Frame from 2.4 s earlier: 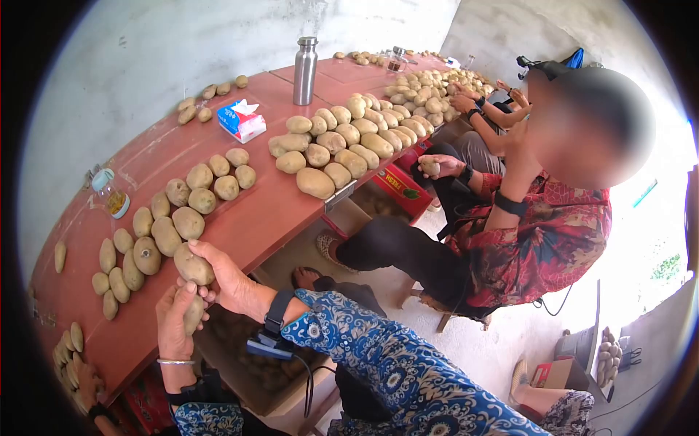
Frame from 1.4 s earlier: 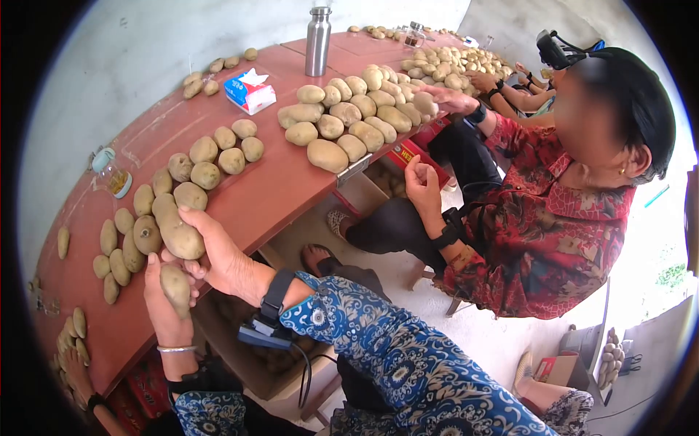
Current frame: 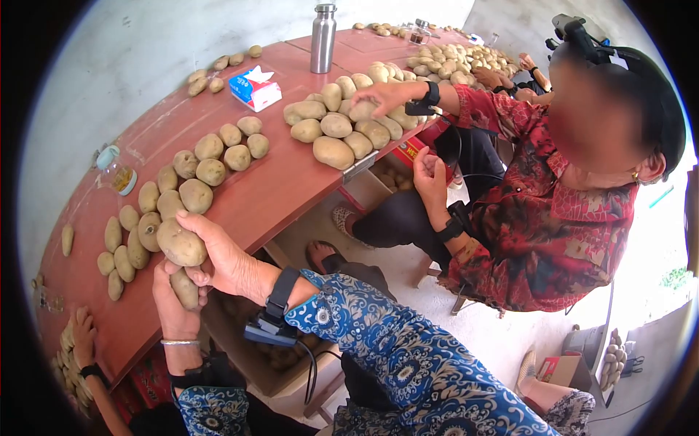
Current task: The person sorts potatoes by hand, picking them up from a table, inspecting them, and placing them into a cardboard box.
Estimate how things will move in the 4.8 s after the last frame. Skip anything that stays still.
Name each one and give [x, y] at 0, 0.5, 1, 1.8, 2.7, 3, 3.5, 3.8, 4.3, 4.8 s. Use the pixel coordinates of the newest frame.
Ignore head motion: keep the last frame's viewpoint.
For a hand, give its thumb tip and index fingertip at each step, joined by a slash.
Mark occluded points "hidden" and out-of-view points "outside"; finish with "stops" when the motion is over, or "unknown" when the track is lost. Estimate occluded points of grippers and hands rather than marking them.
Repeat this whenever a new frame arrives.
large oval potato: [181, 242] [179, 246] [181, 244] [187, 239] [183, 255] [182, 270] [175, 291] [175, 293] [173, 281] [163, 287]
oblong tan potato: [183, 287] [169, 281] [175, 282] [190, 287] [177, 289] [187, 297] hidden hidden hidden hidden
left hand: [166, 256]/[187, 265] [146, 255]/[166, 259] [160, 253]/[173, 253] [170, 253]/[195, 265] [153, 260]/[172, 253] [157, 262]/[176, 255] [148, 270]/[167, 262] [150, 275]/[174, 267] [158, 281]/[174, 262] [144, 281]/[160, 265]
right hand: [186, 208]/[172, 249] [181, 210]/[167, 243] [182, 212]/[170, 242] [189, 204]/[178, 247] [180, 218]/[175, 257] [176, 234]/[176, 272] [166, 254]/[171, 294] [165, 257]/[172, 297] [168, 241]/[168, 284] [154, 243]/[159, 292]

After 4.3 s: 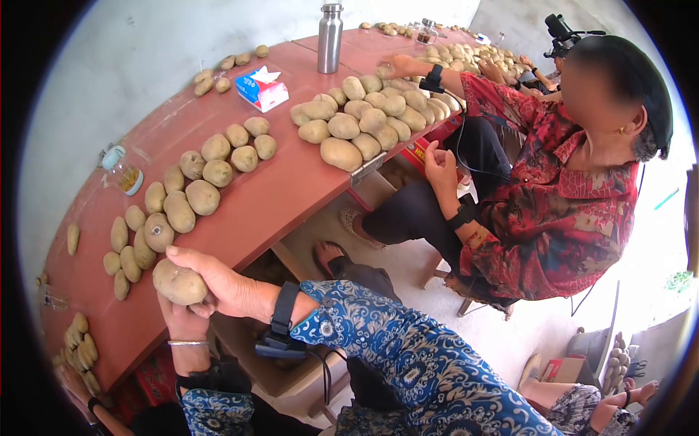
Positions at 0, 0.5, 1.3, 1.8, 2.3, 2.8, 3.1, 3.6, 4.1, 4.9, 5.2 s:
large oval potato: [179, 282] [169, 288] [199, 235] [204, 225] [185, 222] [185, 253] [196, 244] [202, 228] hidden hidden hidden
oblong tan potato: hidden hidden [175, 245] [182, 252] [171, 256] [159, 268] [178, 291] [181, 283] [185, 275] hidden hidden
left hand: [163, 281]/[179, 262] [149, 281]/[165, 265] [198, 262]/[181, 236] [191, 269]/[182, 244] [155, 246]/[170, 243] [130, 252]/[148, 249] [164, 255]/[175, 255] [192, 250]/[206, 244] [171, 246]/[192, 255] [220, 281]/[217, 288] [139, 256]/[133, 246]
right hand: [174, 242]/[174, 285] [160, 244]/[164, 294] [206, 256]/[200, 232] [203, 252]/[198, 225] [176, 227]/[185, 207] [171, 252]/[175, 246] [184, 215]/[178, 228] [187, 206]/[186, 199] [184, 218]/[199, 235] [184, 235]/[203, 248] [199, 202]/[195, 225]

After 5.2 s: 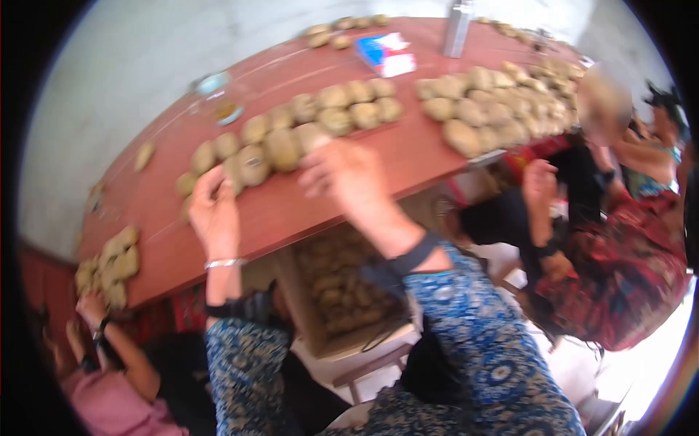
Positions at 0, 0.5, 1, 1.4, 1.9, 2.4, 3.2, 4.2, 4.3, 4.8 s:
small tan potato: [187, 209] [189, 205] [195, 211] [185, 186] [289, 212] [310, 263] hidden hidden hidden hidden
long pale potato: [208, 188] [208, 188] [208, 188] [208, 188] [208, 188] [208, 188] [204, 185] [292, 198] [297, 190] [303, 258]
left hand: [225, 181]/[220, 170] [189, 200]/[176, 199] [198, 206]/[185, 213] [162, 182]/[186, 176] [259, 175]/[268, 196] [184, 183]/[182, 179] [208, 195]/[196, 175] [214, 168]/[216, 169] [209, 174]/[200, 171] [236, 185]/[219, 162]
right hand: [323, 139]/[308, 163] [322, 134]/[310, 163] [307, 145]/[299, 177] [307, 146]/[295, 184] [278, 189]/[288, 212] [293, 247]/[304, 239] [287, 265]/[302, 256] [285, 161]/[276, 188] [289, 157]/[283, 176] [298, 272]/[300, 254]

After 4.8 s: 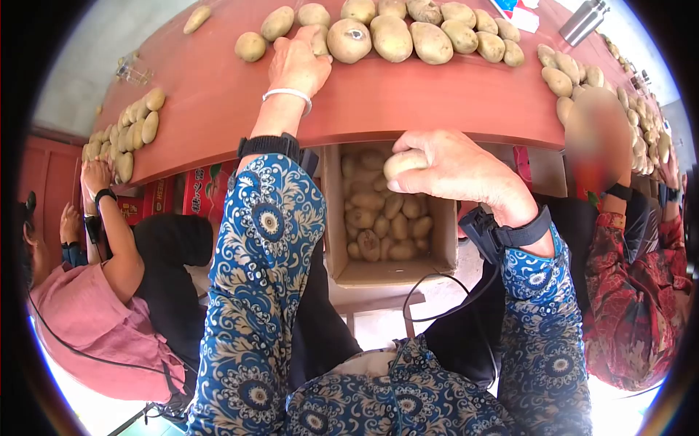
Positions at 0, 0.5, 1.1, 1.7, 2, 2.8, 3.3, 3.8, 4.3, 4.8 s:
long yellowish potato: [313, 40] [303, 30] [413, 211] [383, 245] stops
large potato with a dark blemish: [348, 40] [348, 40] [348, 40] [347, 37] [358, 31] [436, 65] [437, 62] [435, 87] stops
left hand: [329, 58]/[314, 28] [278, 17]/[289, 24] [409, 102]/[399, 109] [362, 51]/[344, 23] [370, 40]/[360, 9] [436, 86]/[442, 21] [447, 89]/[436, 19] [442, 77]/[438, 43] [415, 61]/[426, 46] [422, 64]/[429, 45]
right hand: [403, 181]/[401, 159] [407, 133]/[408, 122] [510, 42]/[479, 54] [484, 27]/[456, 39] [486, 34]/[459, 46] [478, 33]/[443, 32] [480, 33]/[445, 32] [467, 57]/[416, 63] [466, 65]/[418, 63] [470, 66]/[421, 62]

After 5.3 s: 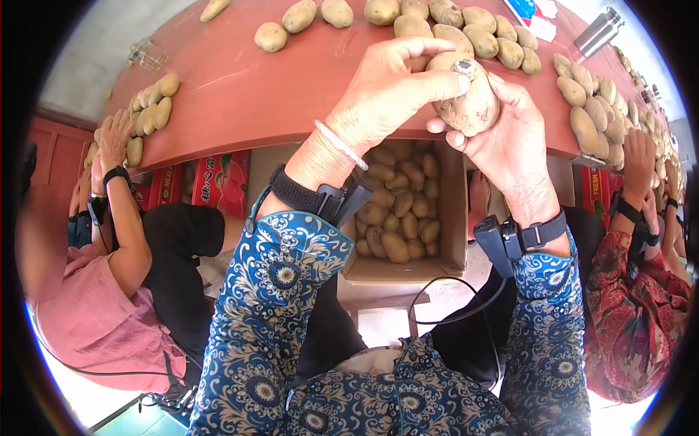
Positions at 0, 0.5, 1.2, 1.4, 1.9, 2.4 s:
large potato with a dark blemish: [463, 94] [453, 139] [428, 244] stops
left hand: [471, 79]/[465, 57] [450, 158]/[444, 120] [426, 103]/[414, 99] [398, 54]/[384, 54] [356, 31]/[351, 31] [360, 41]/[348, 37]
right hand: [497, 74]/[452, 69] [459, 100]/[444, 126] [499, 80]/[501, 88] [510, 74]/[512, 76] [436, 44]/[458, 28] [415, 62]/[431, 37]

